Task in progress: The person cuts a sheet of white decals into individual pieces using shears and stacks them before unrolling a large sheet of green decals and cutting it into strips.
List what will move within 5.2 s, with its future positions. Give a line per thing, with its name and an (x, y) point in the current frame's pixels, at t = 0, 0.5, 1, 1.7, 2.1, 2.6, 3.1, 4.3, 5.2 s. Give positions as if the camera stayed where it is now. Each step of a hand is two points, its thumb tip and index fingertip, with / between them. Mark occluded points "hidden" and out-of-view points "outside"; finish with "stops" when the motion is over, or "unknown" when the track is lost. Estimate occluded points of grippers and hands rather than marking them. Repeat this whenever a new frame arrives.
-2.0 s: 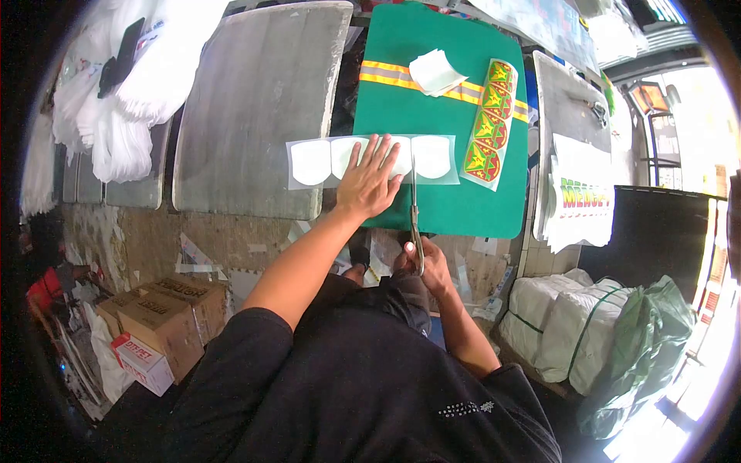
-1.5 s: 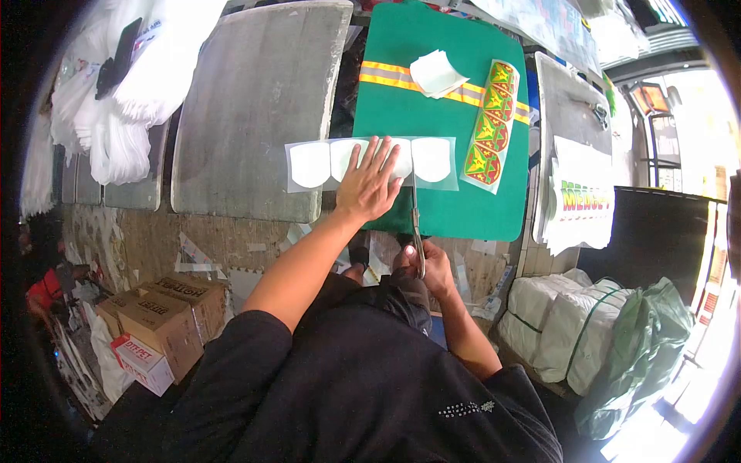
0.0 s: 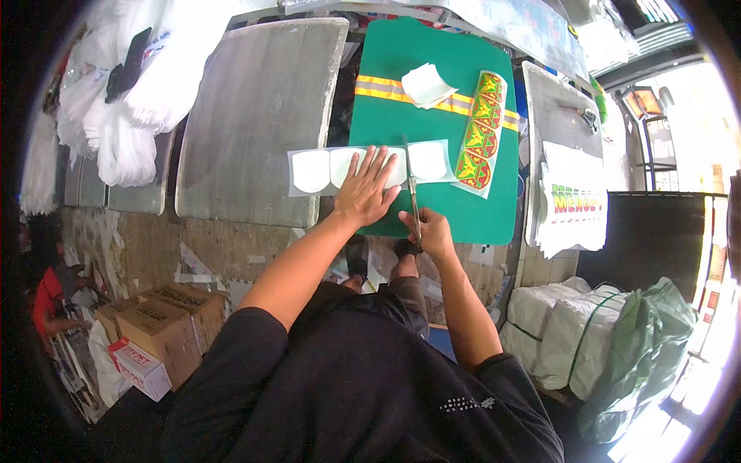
large metal shears: (415, 201) (430, 249) (408, 226) (409, 226) (406, 216) (407, 204) (406, 197) (401, 223) (401, 215)
white-backed decal strip: (357, 168) (371, 167) (377, 166) (377, 165) (378, 165) (365, 168) (360, 168) (379, 163) (379, 164)
left hand: (397, 185)/(392, 153) (370, 182)/(376, 152) (382, 181)/(381, 150) unknown
right hand: (401, 208)/(411, 222) (427, 274)/(424, 276) (399, 241)/(402, 254) (396, 243)/(405, 253) (395, 227)/(402, 243) (394, 215)/(403, 232) (391, 207)/(403, 223) (391, 243)/(399, 253) (391, 233)/(400, 247)

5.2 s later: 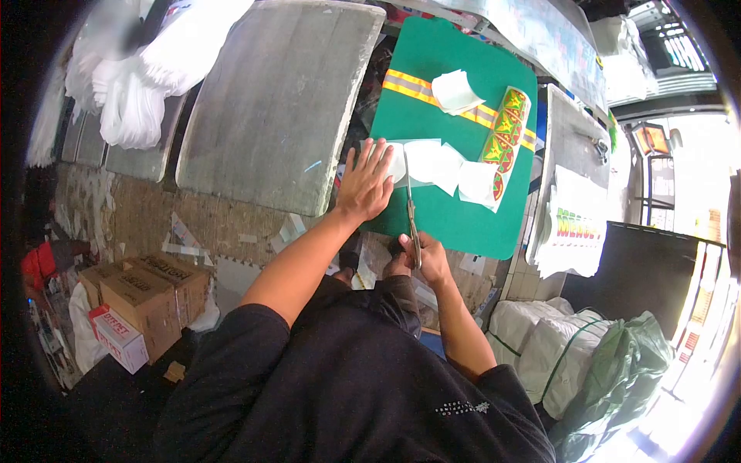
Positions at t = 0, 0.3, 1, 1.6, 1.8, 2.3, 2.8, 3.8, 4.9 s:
large metal shears: (412, 218) (413, 219) (412, 205) (422, 208) (462, 228) (517, 155) (500, 141) (507, 139) (535, 169)
white-backed decal strip: (399, 163) (398, 163) (394, 162) (387, 166) (381, 175) (433, 160) (464, 178) (490, 170) hidden
green and yellow decal strip with white back: (507, 142) (507, 142) (507, 142) (507, 142) (507, 142) (507, 142) (507, 142) (507, 142) (489, 148)
right hand: (401, 234)/(406, 250) (399, 237)/(409, 249) (398, 221)/(410, 237) (411, 230)/(420, 243) (442, 251)/(446, 257) (503, 188)/(512, 189) (502, 173)/(502, 167) (506, 164)/(501, 157) (524, 177)/(524, 182)

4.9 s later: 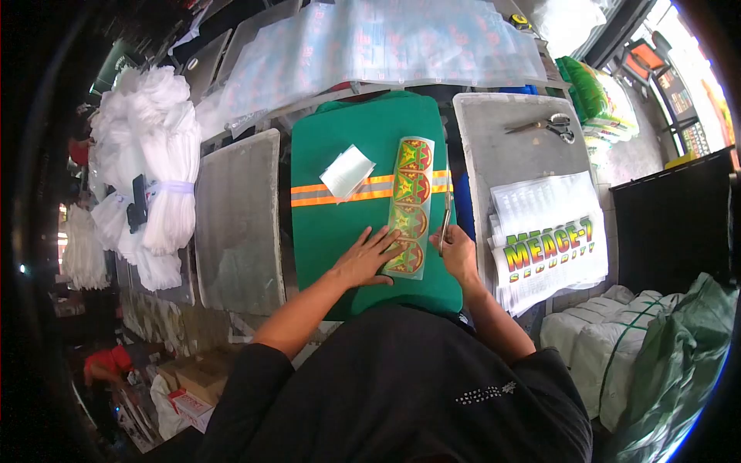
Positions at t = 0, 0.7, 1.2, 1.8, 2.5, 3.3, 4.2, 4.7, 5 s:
large metal shears: (447, 215) (366, 264) (417, 259) (380, 321) (372, 317) (375, 302) (370, 290) (383, 324) (370, 324)
green and yellow decal strip with white back: (410, 207) (332, 291) (336, 265) (341, 260) (342, 260) (343, 260) (337, 261) (328, 263) (340, 262)
left hand: (387, 282)/(405, 242) (308, 314)/(311, 289) (310, 269)/(294, 251) (350, 278)/(340, 254) unknown
right hand: (431, 233)/(440, 234) (350, 296)/(358, 286) (398, 281)/(411, 280) (374, 342)/(385, 345) (361, 332)/(373, 335) (365, 315)/(377, 322) (360, 300)/(373, 308) (378, 346)/(387, 344) (368, 346)/(379, 347)

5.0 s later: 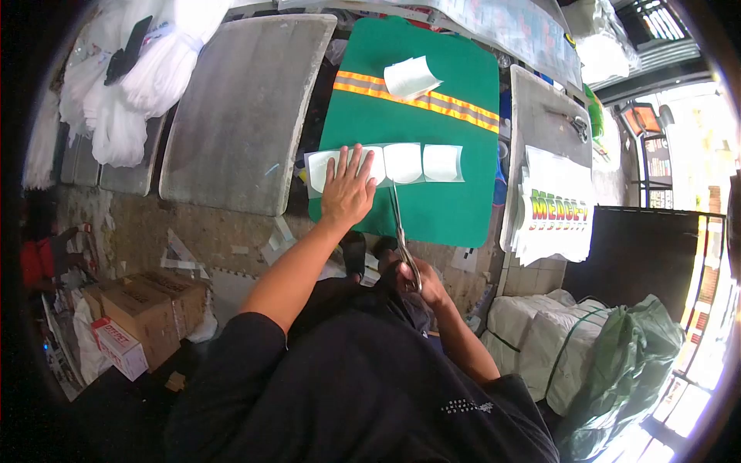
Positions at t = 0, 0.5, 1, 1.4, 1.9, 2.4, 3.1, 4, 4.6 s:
large metal shears: (402, 237) (396, 224) (399, 228) (395, 215) (396, 204) (394, 194) (396, 253) (377, 226) (375, 217)
green and yellow decal strip with white back: (364, 167) (362, 167) (362, 168) (363, 168) (355, 169) (347, 170) (356, 167) stops
left hand: (373, 179)/(370, 150) (372, 179)/(369, 150) (371, 179)/(368, 149) (371, 179)/(368, 149) (372, 179)/(367, 149) (372, 179)/(368, 149) (346, 182)/(343, 156) unknown
right hand: (399, 262)/(400, 270) (387, 241)/(392, 252) (388, 245)/(394, 254) (387, 229)/(393, 243) (386, 220)/(394, 233) (383, 211)/(392, 224) (395, 275)/(399, 281) (370, 245)/(379, 255) (366, 236)/(378, 245)

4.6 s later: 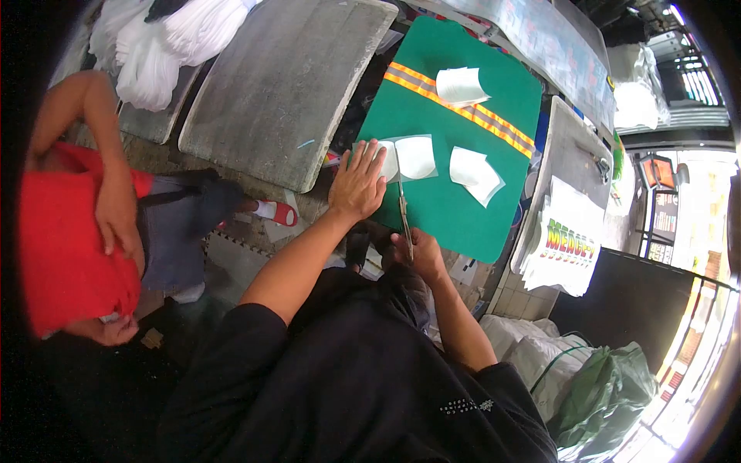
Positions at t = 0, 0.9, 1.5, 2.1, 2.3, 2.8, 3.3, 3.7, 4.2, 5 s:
large metal shears: (404, 214) (401, 190) (455, 223) (470, 217) stops
green and yellow decal strip with white back: (395, 160) (385, 160) (408, 164) (484, 162) (474, 176) (496, 179) (452, 76) hidden hidden hidden
stack of cut white decals: (461, 87) (461, 87) (461, 87) (461, 87) (461, 87) (461, 87) (461, 87) (475, 112) (569, 213) (575, 223)
left hand: (382, 175)/(381, 145) (382, 178)/(384, 149) (394, 153)/(400, 113) (480, 149)/(489, 134) (462, 151)/(466, 145) (499, 162)/(508, 155) (459, 70)/(454, 67) (481, 107)/(491, 95) (605, 180)/(598, 167) (591, 215)/(582, 204)
right hand: (392, 231)/(399, 243) (389, 206)/(397, 221) (471, 250)/(470, 242) (503, 200)/(512, 184) (496, 182)/(500, 175) (498, 178)/(500, 170) (520, 178)/(521, 178) (505, 182)/(508, 184) (580, 212)/(585, 212) (579, 238)/(576, 232)

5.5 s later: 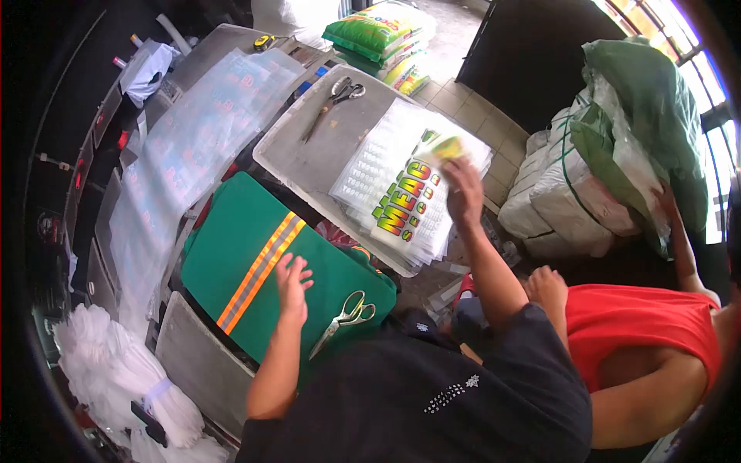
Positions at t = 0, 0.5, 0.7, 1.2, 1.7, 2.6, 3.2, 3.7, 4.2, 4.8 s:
stack of cut white decals: (445, 154) (425, 165) stops
left hand: (297, 256)/(292, 252) (255, 313)/(249, 312) (257, 317)/(241, 316) (171, 281)/(178, 286) (218, 265)/(201, 258) (216, 265)/(203, 258) (225, 279)/(210, 271) stops
right hand: (452, 171)/(449, 162) (437, 156)/(452, 133) (412, 175)/(416, 159) (252, 204)/(251, 196) (228, 168)/(227, 155) (326, 6)/outside (263, 203)/(265, 198) (254, 114)/(254, 97) (350, 24)/(346, 9) (461, 187)/(471, 189)

